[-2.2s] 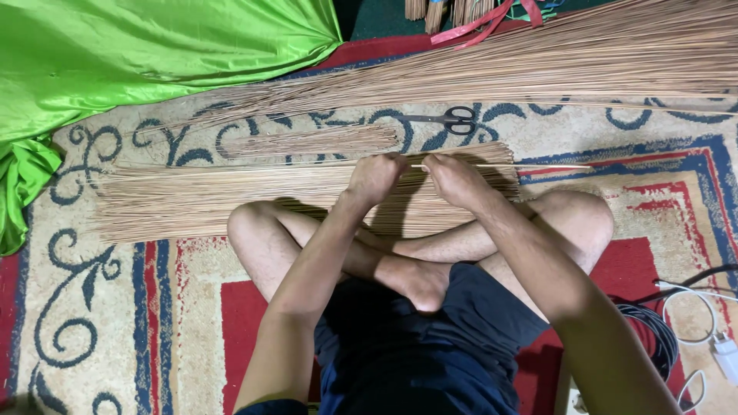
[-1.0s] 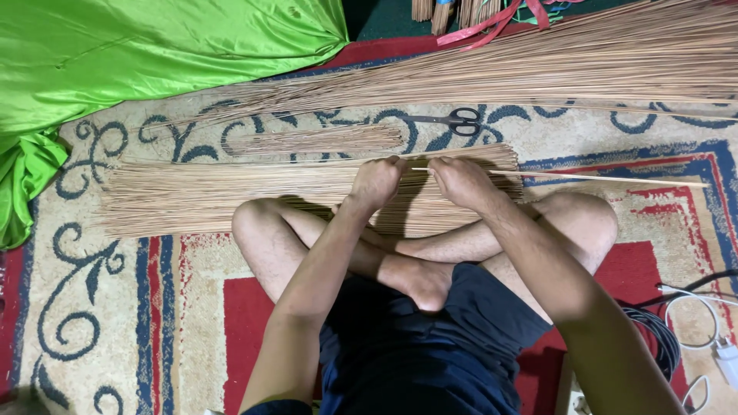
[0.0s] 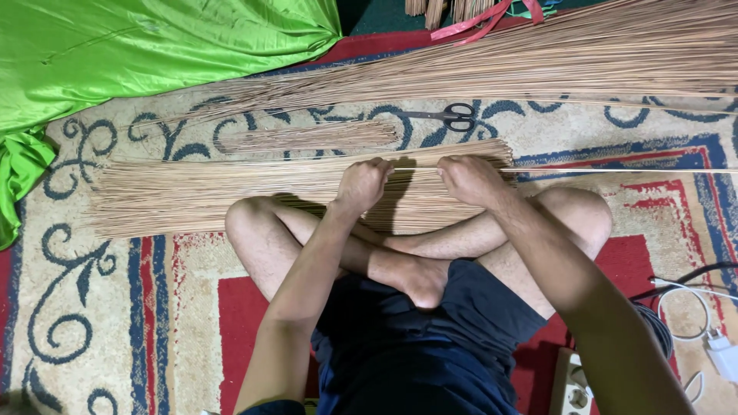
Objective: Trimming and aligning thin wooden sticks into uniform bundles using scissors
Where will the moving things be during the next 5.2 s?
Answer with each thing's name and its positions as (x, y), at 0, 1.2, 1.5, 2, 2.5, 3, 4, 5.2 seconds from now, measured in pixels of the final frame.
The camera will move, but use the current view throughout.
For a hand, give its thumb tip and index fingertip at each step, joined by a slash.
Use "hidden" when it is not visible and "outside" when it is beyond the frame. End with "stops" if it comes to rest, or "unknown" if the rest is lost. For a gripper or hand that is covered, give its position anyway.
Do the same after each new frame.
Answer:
black-handled scissors: (442, 115) (442, 115) (442, 115) (444, 114) (439, 114) (397, 119) (375, 119) (370, 127)
thin wooden stick: (505, 169) (486, 169) (485, 166) (479, 162) (460, 160) (456, 163) (446, 161) (451, 165)
left hand: (386, 178)/(386, 173) (384, 181)/(380, 177) (383, 153)/(380, 138) (370, 150)/(369, 140) (363, 145)/(358, 133) (368, 145)/(366, 133) (375, 142)/(374, 131) (374, 144)/(377, 137)
right hand: (445, 177)/(443, 177) (407, 162)/(404, 165) (400, 155)/(398, 166) (461, 129)/(465, 117) (456, 133)/(463, 124) (411, 137)/(425, 123) (386, 127)/(397, 110) (376, 131)/(388, 110)

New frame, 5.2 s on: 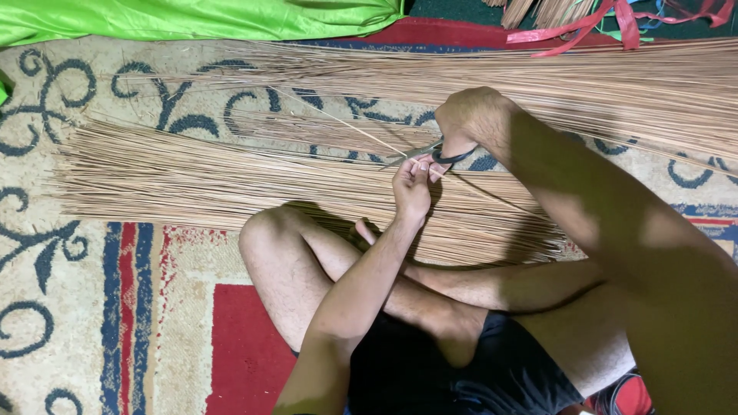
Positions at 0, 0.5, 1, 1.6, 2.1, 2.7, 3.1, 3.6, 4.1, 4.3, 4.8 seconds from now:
black-handled scissors: (429, 150) (427, 146) (486, 122) (482, 136) (493, 143) stops
thin wooden stick: (507, 206) (505, 205) (556, 217) (591, 231) (579, 226) (598, 238) (572, 227) (490, 212) (458, 213) (425, 204) (398, 200)
left hand: (421, 163)/(426, 154) (419, 162)/(422, 151) (418, 162)/(421, 149) (419, 169)/(422, 155) (371, 159)/(371, 145) (434, 212)/(439, 204) (433, 212)/(429, 200) (415, 206)/(409, 197) (451, 221)/(454, 215) (421, 213)/(424, 207) (409, 216)/(413, 207)
right hand: (443, 163)/(459, 138) (444, 160)/(450, 139) (503, 141)/(511, 128) (494, 150)/(494, 152) (492, 204)/(486, 207) (489, 227)/(473, 223) (512, 221)/(502, 217) (513, 225)/(507, 222) (474, 227)/(472, 224) (497, 224)/(497, 222) (507, 219)/(504, 217)

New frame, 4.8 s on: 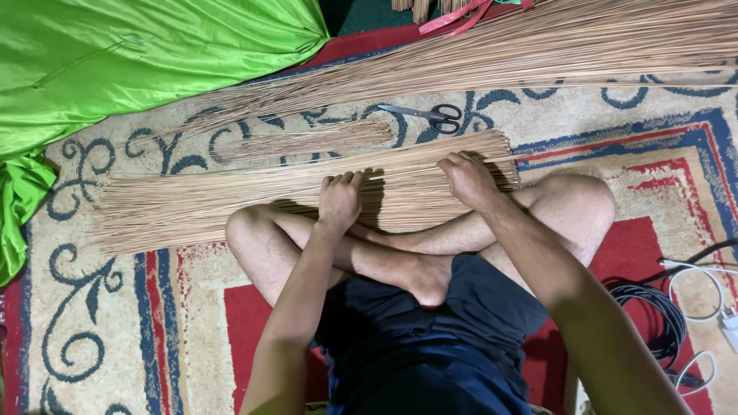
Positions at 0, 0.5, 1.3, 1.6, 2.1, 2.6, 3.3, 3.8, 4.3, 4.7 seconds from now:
thin wooden stick: (346, 178) (327, 176) hidden hidden hidden hidden hidden hidden hidden hidden
left hand: (358, 188)/(360, 180) (346, 183)/(352, 176) (352, 180)/(351, 177) (353, 180)/(351, 177) (356, 179)/(352, 177) (363, 178)/(363, 161) stops
right hand: (446, 172)/(444, 171) (457, 165)/(453, 162) (458, 166)/(457, 163) (458, 166)/(457, 164) (465, 160)/(460, 154) (506, 143)/(506, 133) (495, 141)/(487, 137) (492, 137)/(487, 141) (492, 140)/(492, 139) (497, 140)/(498, 136)

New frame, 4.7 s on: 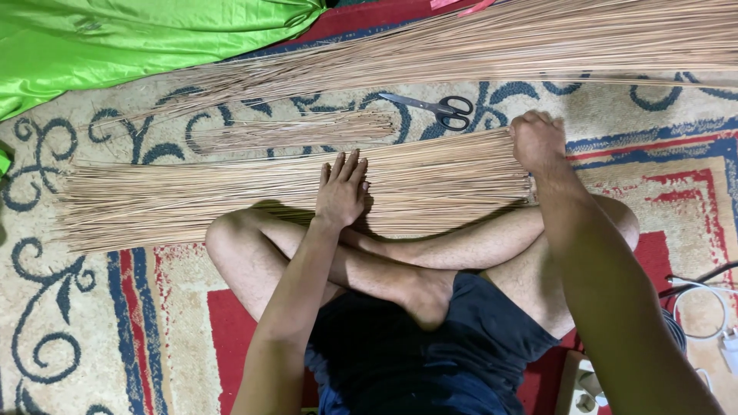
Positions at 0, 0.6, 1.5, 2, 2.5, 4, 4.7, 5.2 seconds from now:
thin wooden stick: hidden hidden hidden hidden hidden hidden (390, 123) (408, 149)
left hand: (368, 185)/(366, 161) (368, 185)/(366, 161) (368, 185)/(365, 162) (369, 185)/(367, 161) (362, 160)/(362, 142) (340, 76)/(341, 74) (365, 134)/(369, 130) (380, 161)/(384, 164)
right hand: (514, 139)/(515, 133) (529, 134)/(522, 122) (524, 139)/(518, 121) (502, 132)/(502, 113) (430, 105)/(431, 97) (404, 96)/(407, 85) (402, 124)/(405, 123) (420, 150)/(419, 143)

